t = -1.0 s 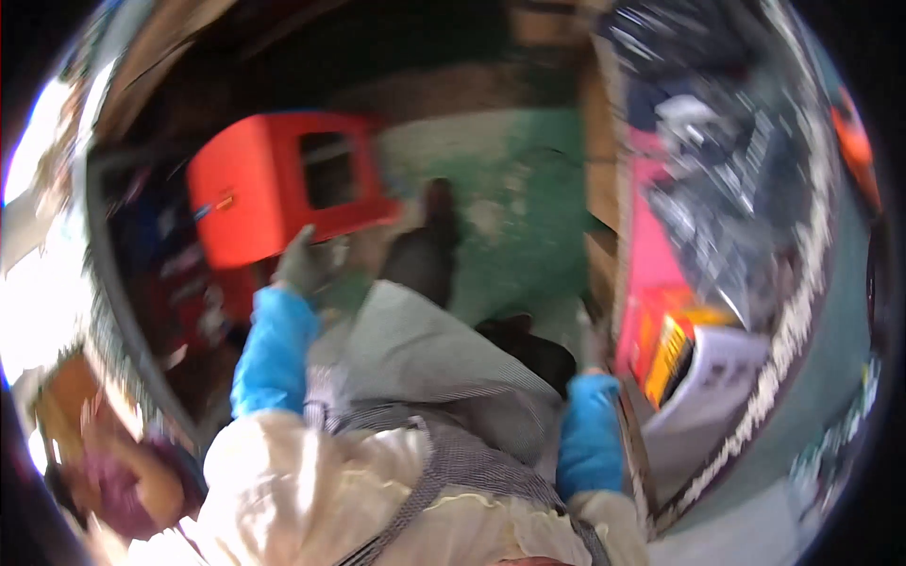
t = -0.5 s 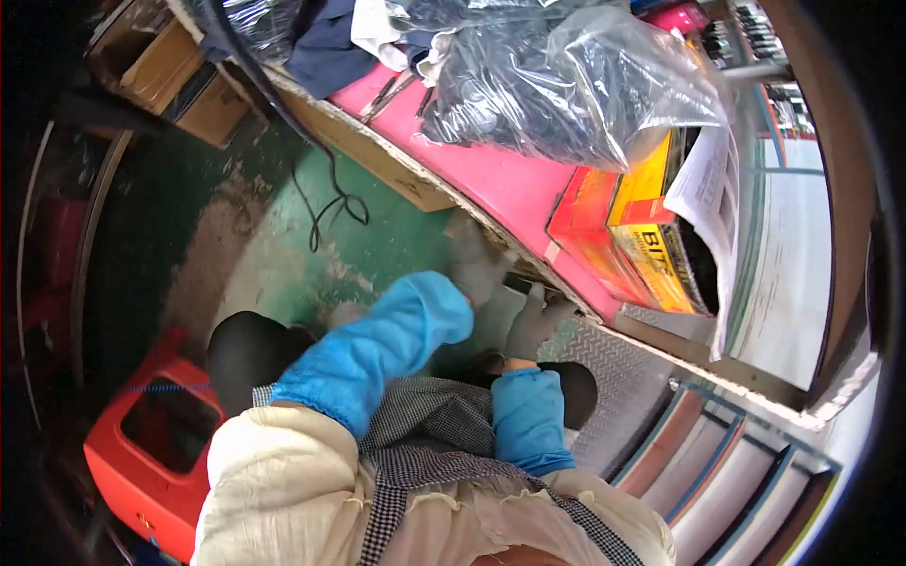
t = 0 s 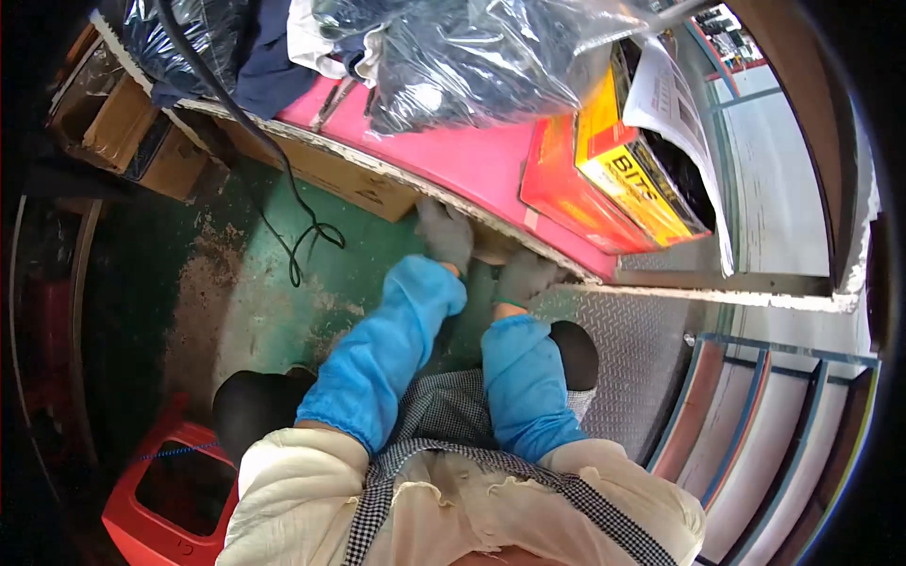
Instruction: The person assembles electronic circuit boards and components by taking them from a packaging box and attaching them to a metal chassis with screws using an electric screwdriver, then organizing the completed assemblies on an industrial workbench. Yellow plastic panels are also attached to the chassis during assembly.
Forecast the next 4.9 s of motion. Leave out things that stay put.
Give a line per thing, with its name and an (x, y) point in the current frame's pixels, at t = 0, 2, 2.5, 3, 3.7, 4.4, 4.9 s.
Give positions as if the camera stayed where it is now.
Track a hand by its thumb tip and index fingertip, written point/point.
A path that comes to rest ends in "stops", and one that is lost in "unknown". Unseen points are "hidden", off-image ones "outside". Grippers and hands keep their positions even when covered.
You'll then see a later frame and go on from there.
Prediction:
brown cardboard box with flaps: (493, 248) (417, 354) (396, 333) (409, 383) (404, 400) (385, 399) (385, 399)
crumpled clear plastic bag: hidden hidden (443, 351) (443, 351) (421, 406) (374, 327) (339, 369)
yellow plastic sheet: hidden hidden (409, 374) (409, 374) (409, 374) (421, 378) (433, 386)
left hand: (459, 198)/(444, 184) (334, 425)/(322, 402) (223, 332)/(219, 324) (329, 430)/(336, 397) (309, 327)/(311, 385) (358, 392)/(373, 380) (357, 349)/(370, 342)
right hand: (538, 241)/(554, 236) (425, 439)/(478, 401) (480, 428)/(497, 404) (463, 488)/(470, 478) (371, 417)/(401, 416) (298, 394)/(296, 375) (372, 402)/(366, 393)

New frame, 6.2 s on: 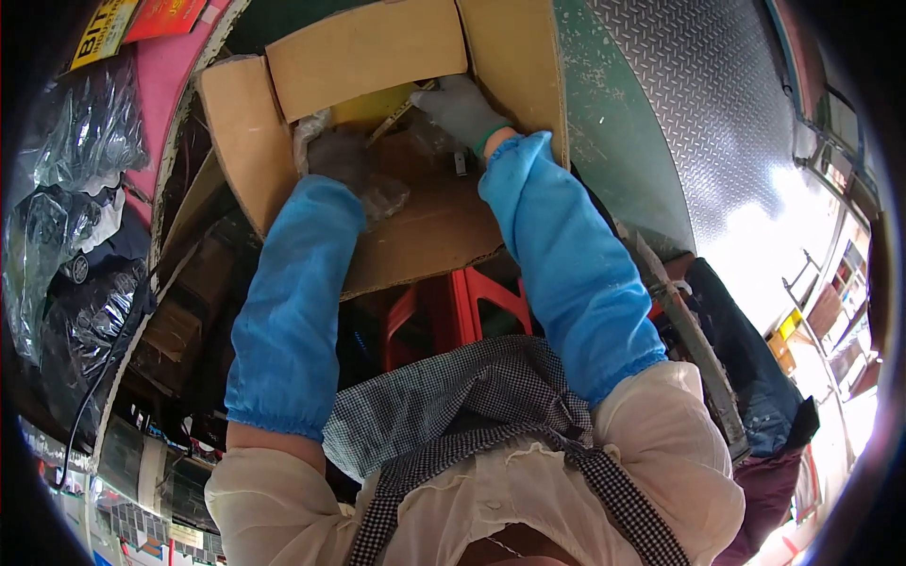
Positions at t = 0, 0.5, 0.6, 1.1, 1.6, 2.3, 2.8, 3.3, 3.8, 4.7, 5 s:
brown cardboard box with flaps: (396, 144) (387, 124) (395, 121) (389, 141) stops
crumpled clear plastic bag: (348, 163) (352, 167) (357, 165) (360, 167) (343, 180) (355, 180) (360, 176) (350, 171) (362, 172) (295, 531) hidden
stack of orange panels: hidden hidden hidden hidden hidden (391, 158) (398, 156) (405, 168) (415, 168) (242, 565) outside
left hand: (366, 147)/(359, 134) (370, 169)/(367, 152) (375, 175)/(369, 161) (366, 126)/(352, 136) (366, 142)/(363, 140) (375, 164)/(360, 124) (399, 186)/(362, 119) (391, 185)/(362, 119) (384, 180)/(371, 137) (259, 531)/(226, 497) outside/(269, 545)
right hand: (416, 88)/(421, 69) outside outside (435, 81)/(423, 84) (406, 106)/(405, 95) (423, 147)/(415, 134) (411, 133)/(410, 126) (430, 131)/(424, 131) (439, 140)/(436, 137) (284, 526)/(259, 507) outside

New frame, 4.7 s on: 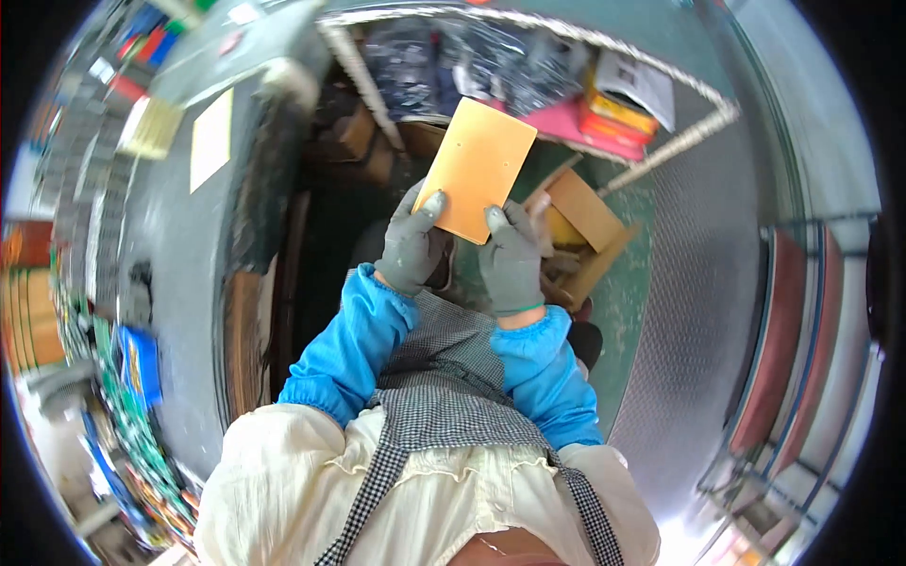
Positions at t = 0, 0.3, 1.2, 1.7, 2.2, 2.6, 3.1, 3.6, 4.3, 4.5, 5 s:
stack of orange panels: (474, 168) (360, 228) (184, 253) (154, 268) (150, 266) (161, 242) (170, 244) hidden hidden hidden hidden
yellow panel with holes: (211, 139) (211, 139) (219, 140) (245, 172) (236, 158) (193, 246) stops
left hand: (442, 197)/(453, 174) (339, 241)/(355, 211) (194, 288)/(184, 284) (170, 303)/(169, 283) (161, 302)/(156, 287) (167, 290)/(166, 276) (183, 282)/(178, 279) (188, 279)/(180, 279) (187, 269)/(170, 283) (187, 269)/(164, 284) (189, 267)/(171, 278)
right hand: (498, 217)/(492, 201) (441, 172)/(433, 140) (220, 128)/(215, 89) (255, 176)/(235, 124) (255, 129)/(246, 125) (213, 196)/(215, 186) (214, 221)/(196, 179) (223, 223)/(206, 186) (226, 228)/(216, 192) (228, 232)/(215, 193) (231, 238)/(211, 187)

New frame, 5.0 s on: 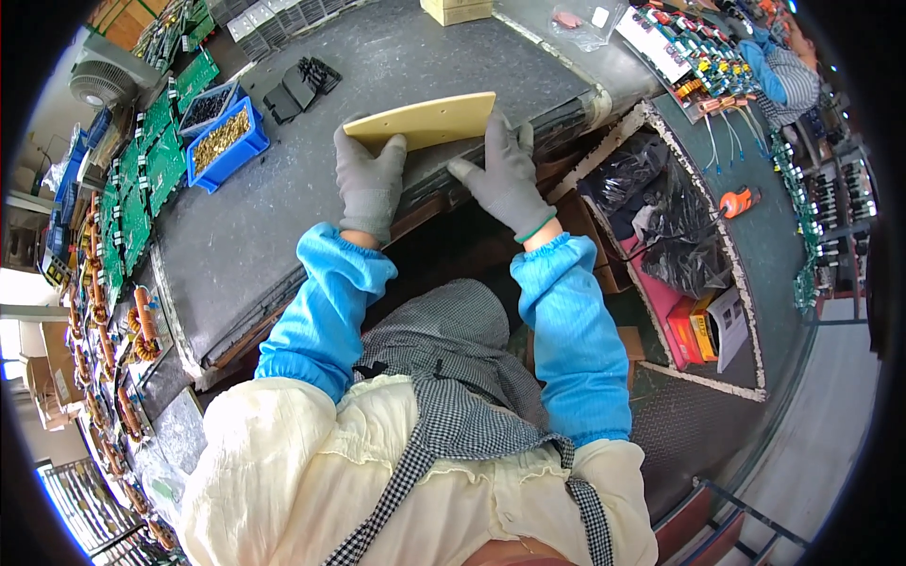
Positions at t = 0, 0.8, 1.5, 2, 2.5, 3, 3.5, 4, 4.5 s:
stack of orange panels: hidden (455, 116) (423, 115) (426, 114) (429, 111) (426, 113) (430, 115) (431, 115) hidden
yellow panel with holes: (422, 122) (460, 122) (428, 129) (431, 128) stops
left hand: (399, 139)/(364, 123) (430, 143)/(427, 124) (396, 146)/(359, 119) (381, 128)/(361, 118) (350, 124)/(364, 118) stops
right hand: (455, 162)/(488, 112) (523, 112)/(518, 111) (451, 131)/(499, 80) (440, 144)/(507, 95) (448, 157)/(502, 105) (486, 103)/(536, 95) (487, 123)/(525, 103) (457, 158)/(504, 117) (462, 161)/(502, 121)

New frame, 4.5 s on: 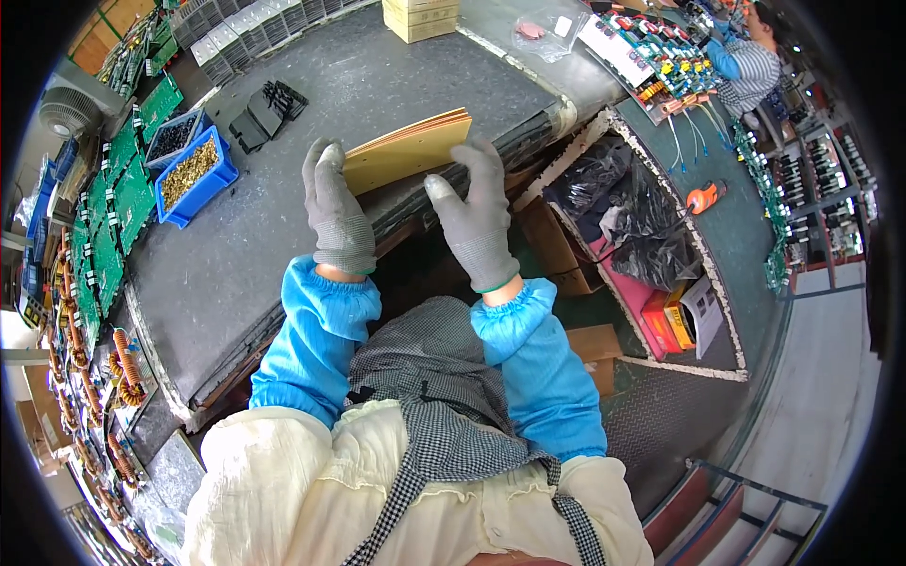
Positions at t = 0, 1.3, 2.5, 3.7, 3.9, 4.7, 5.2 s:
stack of orange panels: hidden (411, 134) (529, 283) (556, 348) (557, 349) (553, 345) (547, 342)
yellow panel with holes: (405, 156) (443, 165) (456, 94) stops
right hand: (436, 182)/(474, 139) (511, 168)/(507, 156) (580, 253)/(574, 232) (573, 351)/(580, 308) (572, 351)/(579, 310) (565, 344)/(577, 308) (561, 343)/(574, 310)

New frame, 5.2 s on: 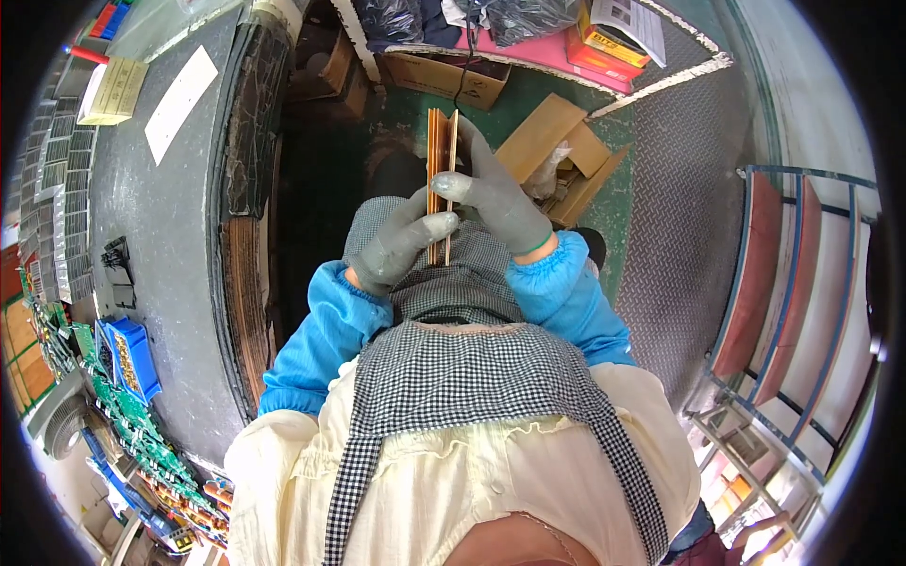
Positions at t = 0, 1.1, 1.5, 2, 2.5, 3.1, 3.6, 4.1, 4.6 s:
crumpled clear plastic bag: (546, 170) (546, 170) (546, 170) (546, 170) (546, 170) (546, 170) (534, 163) (471, 141) (473, 156)
stack of orange panels: (442, 185) (446, 190) (439, 186) (353, 191) (98, 196) hidden hidden hidden hidden
left hand: (452, 221)/(461, 191) (458, 228)/(465, 198) (453, 217)/(464, 207) (303, 222)/(390, 198) (123, 250)/(120, 240) (69, 186)/(64, 188) (552, 204)/(550, 205) (487, 152)/(483, 140) (482, 181)/(484, 164)
right hand: (443, 179)/(452, 125) (449, 184)/(450, 132) (442, 179)/(443, 131) (394, 144)/(376, 122) (358, 118)/(348, 98) (568, 198)/(569, 201) (512, 210)/(509, 209) (507, 181)/(501, 178) (498, 207)/(499, 195)

